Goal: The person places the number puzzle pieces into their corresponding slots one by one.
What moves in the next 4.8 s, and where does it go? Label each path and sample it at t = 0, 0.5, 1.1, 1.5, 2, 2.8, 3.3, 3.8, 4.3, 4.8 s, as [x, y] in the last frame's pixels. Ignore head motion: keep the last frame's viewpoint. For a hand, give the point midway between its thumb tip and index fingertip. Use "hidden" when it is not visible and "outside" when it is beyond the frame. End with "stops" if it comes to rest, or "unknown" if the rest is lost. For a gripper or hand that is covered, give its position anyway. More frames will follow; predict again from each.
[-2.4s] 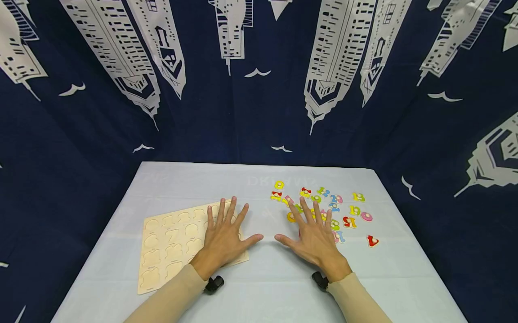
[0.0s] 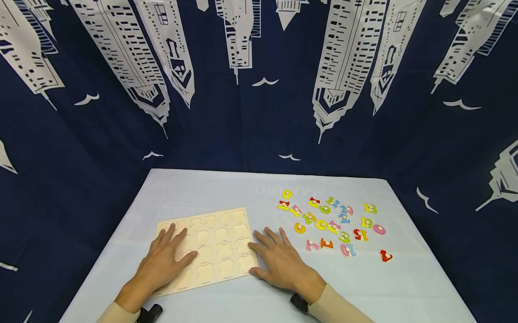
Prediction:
wooden puzzle board: [204, 249] [224, 243] [239, 241] [243, 240] [252, 239] stops
left hand: [199, 241] [217, 236] [224, 240] [222, 253] [230, 250] [224, 252] [225, 252] unknown
right hand: [255, 258] [271, 261] [285, 262] [291, 262] [299, 263] [301, 262] [306, 257] [338, 240] [365, 241] [379, 240]

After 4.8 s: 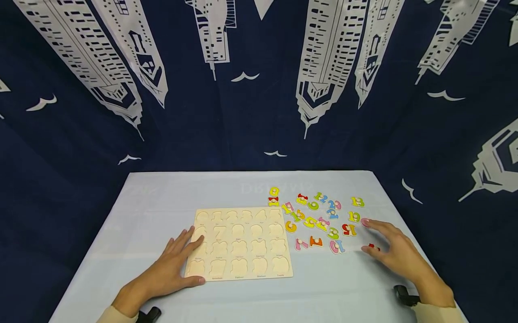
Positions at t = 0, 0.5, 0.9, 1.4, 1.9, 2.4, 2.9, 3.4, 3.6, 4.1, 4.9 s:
pink number 0 piece: [366, 222] [366, 222] [366, 222] [366, 222] [366, 222] [366, 222] [366, 222] [366, 223] [365, 222] [339, 211] [249, 218]
right hand: [367, 236] [375, 240] [375, 242] [379, 248] [375, 249] [371, 248] [375, 230] [373, 223] [371, 222] [343, 211] [252, 218]

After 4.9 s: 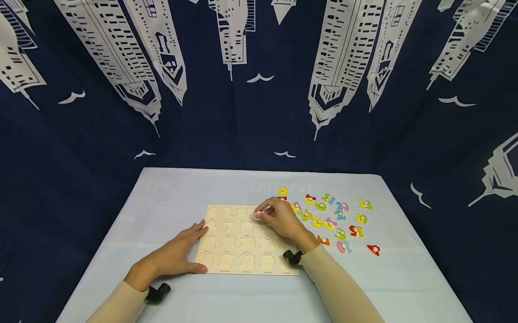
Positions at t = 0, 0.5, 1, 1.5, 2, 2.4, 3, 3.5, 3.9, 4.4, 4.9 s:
pink number 0 piece: [259, 214] [226, 214] [213, 213] stops
orange number 1 piece: [323, 240] [323, 240] [323, 240] [323, 240] [323, 240] [323, 240] [323, 242] [323, 243] [314, 236] [276, 222] [235, 215]
right hand: [262, 215] [229, 214] [217, 213] [219, 214] [234, 216] [259, 218] [313, 234] [329, 245] [320, 236] [281, 220] [242, 212]

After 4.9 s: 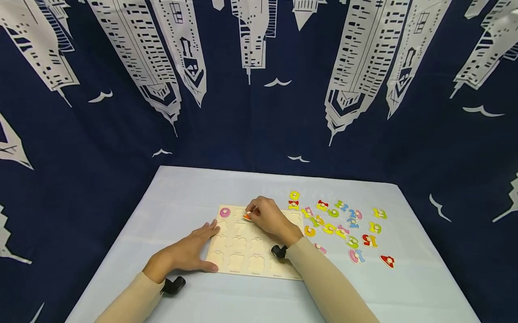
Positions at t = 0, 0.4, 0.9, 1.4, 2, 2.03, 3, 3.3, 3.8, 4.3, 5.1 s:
blue number 2 piece: [353, 223] [353, 223] [353, 223] [353, 223] hidden hidden [353, 221] [352, 222] [317, 216] [266, 214] [253, 214]
right hand: [254, 214] [243, 213] [243, 213] [269, 212] [328, 215] [332, 215] [359, 221] [357, 222] [324, 215] [270, 214] [257, 215]

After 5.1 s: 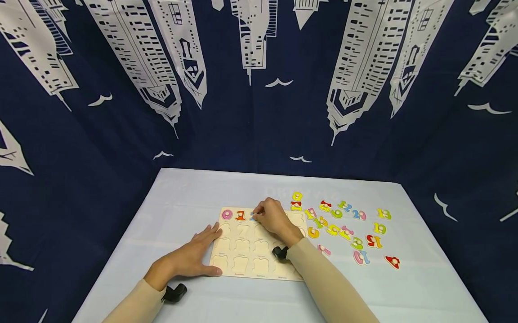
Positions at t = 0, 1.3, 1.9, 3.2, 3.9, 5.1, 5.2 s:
green number 3 piece: [357, 243] [357, 243] [357, 243] [357, 243] [356, 243] [276, 220] [273, 220]
right hand: [259, 216] [273, 223] [285, 234] [357, 241] [362, 242] [282, 219] [280, 218]

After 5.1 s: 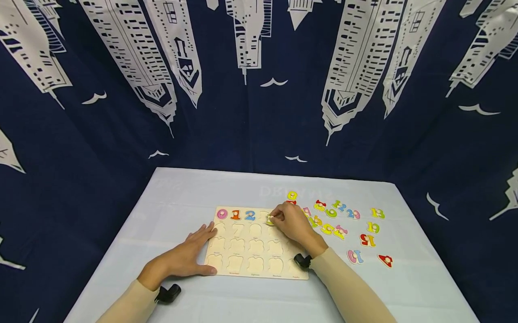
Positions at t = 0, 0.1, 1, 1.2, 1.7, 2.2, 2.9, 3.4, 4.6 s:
red number 4 piece: [386, 260] [386, 260] [386, 260] [386, 260] [386, 260] [386, 260] [387, 260] [382, 258] [306, 215]
right hand: [277, 219] [275, 218] [271, 216] [278, 216] [315, 226] [362, 241] [389, 259] [387, 258] [309, 217]

